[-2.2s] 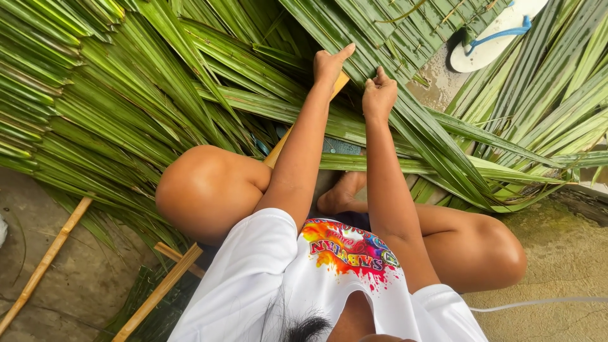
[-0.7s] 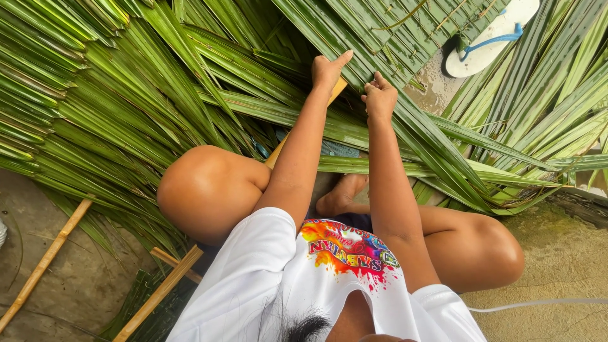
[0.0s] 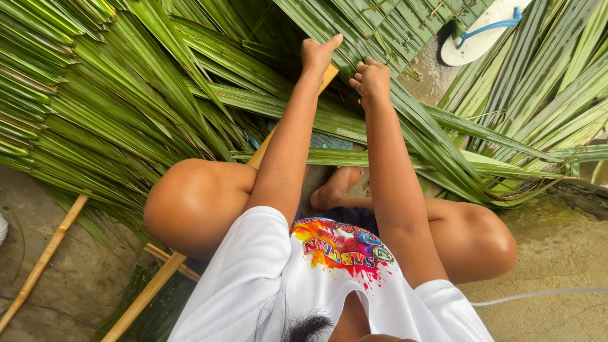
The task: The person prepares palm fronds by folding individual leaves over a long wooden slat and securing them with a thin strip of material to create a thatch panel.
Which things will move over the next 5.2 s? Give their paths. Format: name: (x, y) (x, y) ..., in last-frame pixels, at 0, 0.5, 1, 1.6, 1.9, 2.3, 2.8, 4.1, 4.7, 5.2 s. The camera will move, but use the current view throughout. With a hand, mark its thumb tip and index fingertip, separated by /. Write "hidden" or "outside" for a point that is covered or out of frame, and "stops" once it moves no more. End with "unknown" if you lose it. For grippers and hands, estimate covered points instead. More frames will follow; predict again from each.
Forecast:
long wooden slat with stitched palm thatch: (329, 75) (323, 59) (317, 41) (304, 67) (302, 72) (327, 70) (323, 81) (322, 77) (327, 72) (328, 70)
long green palm leaves: (366, 68) (354, 26) (342, 12) (320, 13) (319, 9) (312, 19) (310, 29) (312, 27) (312, 21) (309, 18)
right hand: (358, 64)/(366, 58) (372, 37)/(366, 28) (344, 7)/(337, 14) (337, 17)/(337, 14) (337, 20)/(338, 19) (343, 38)/(340, 39) (343, 46)/(345, 46) (351, 35)/(349, 39) (328, 77)/(333, 75) (335, 69)/(332, 79)

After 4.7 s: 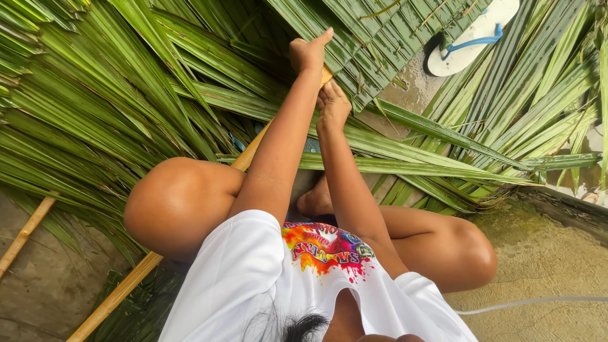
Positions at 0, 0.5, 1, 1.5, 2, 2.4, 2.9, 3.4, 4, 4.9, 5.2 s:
long wooden slat with stitched palm thatch: (326, 75) (327, 73) (329, 72) (330, 72) (328, 74) (329, 73) (331, 67) (331, 64) stops
long green palm leaves: (313, 21) (311, 18) (313, 17) (313, 17) (313, 16) (314, 13) (315, 9) (317, 4) (320, 4) (317, 3) (323, 7)
thin green stitching strip: (383, 10) (383, 10) (383, 10) (383, 10) (383, 10) (383, 10) (383, 10) (383, 10) outside hidden hidden
left hand: (334, 29)/(309, 49) (335, 27)/(308, 49) (338, 28)/(311, 46) (339, 28)/(314, 45) (340, 26)/(319, 42) (345, 22)/(315, 39) (349, 24)/(325, 36) (346, 13)/(320, 31) (348, 17)/(328, 33) (348, 22)/(320, 34) (349, 19)/(322, 31)
right hand: (326, 80)/(330, 78) (335, 73)/(331, 83) (338, 71)/(329, 84) (337, 73)/(324, 87) (351, 31)/(353, 34) (352, 26)/(354, 25) (354, 20)/(356, 26) (349, 17)/(353, 22) (348, 17)/(353, 15) unknown

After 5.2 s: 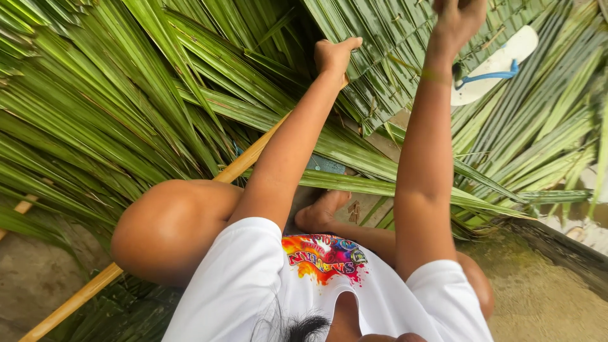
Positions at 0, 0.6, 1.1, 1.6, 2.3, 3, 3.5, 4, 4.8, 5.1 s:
long wooden slat with stitched palm thatch: (343, 82) (346, 80) (345, 82) (345, 81) (341, 82) (339, 83) (332, 79) (323, 54) stops
long green palm leaves: (336, 26) (339, 21) (339, 24) (338, 23) (334, 22) (334, 22) (332, 14) (348, 18) stops
thin green stitching strip: hidden (431, 106) (392, 131) (360, 120) (316, 131) (332, 110) (387, 32) (382, 1) outside outside
left hand: (361, 40)/(333, 49) (366, 40)/(349, 47) (367, 40)/(347, 48) (366, 39)/(354, 46) (365, 38)/(357, 44) (363, 38)/(356, 42) (362, 32)/(355, 33) outside outside outside/(334, 2)

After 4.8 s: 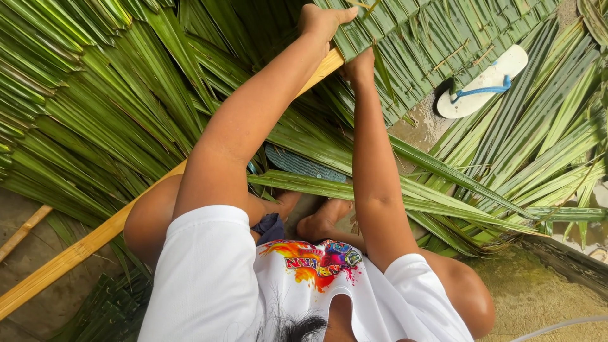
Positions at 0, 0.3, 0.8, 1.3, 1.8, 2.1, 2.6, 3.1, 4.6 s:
long wooden slat with stitched palm thatch: (326, 66) (327, 68) (325, 74) (324, 76) (325, 80) (326, 80) (330, 79) (332, 89) (338, 93)
long green palm leaves: (348, 34) (346, 37) (344, 44) (343, 46) (344, 51) (345, 51) (329, 23) (326, 25) (326, 31)
thin green stitching strip: (369, 9) (369, 12) (371, 17) (374, 16) (375, 20) (373, 21) (395, 18) (395, 18) (380, 46)
left hand: (357, 11)/(329, 16) (355, 12)/(332, 20) (353, 22)/(329, 30) (352, 24)/(329, 32) (353, 29)/(333, 35) (353, 31)/(332, 40) (353, 33)/(333, 43) (357, 42)/(337, 54) (351, 46)/(333, 55)
right hand: (367, 52)/(374, 52) (367, 46)/(371, 48) (361, 47)/(360, 54) (360, 54)/(356, 59) (357, 55)/(356, 62) (352, 56)/(352, 66) (362, 64)/(364, 69) (335, 63)/(337, 62) (346, 13)/(343, 12)

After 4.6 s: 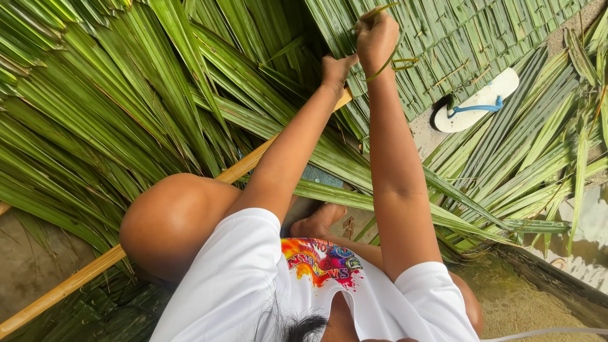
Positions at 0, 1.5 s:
long wooden slat with stitched palm thatch: (343, 99) (329, 105)
thin green stitching strip: (391, 59) (381, 48)
left hand: (361, 54)/(342, 60) (363, 56)/(353, 68)
right hand: (361, 21)/(359, 20) (355, 79)/(344, 74)

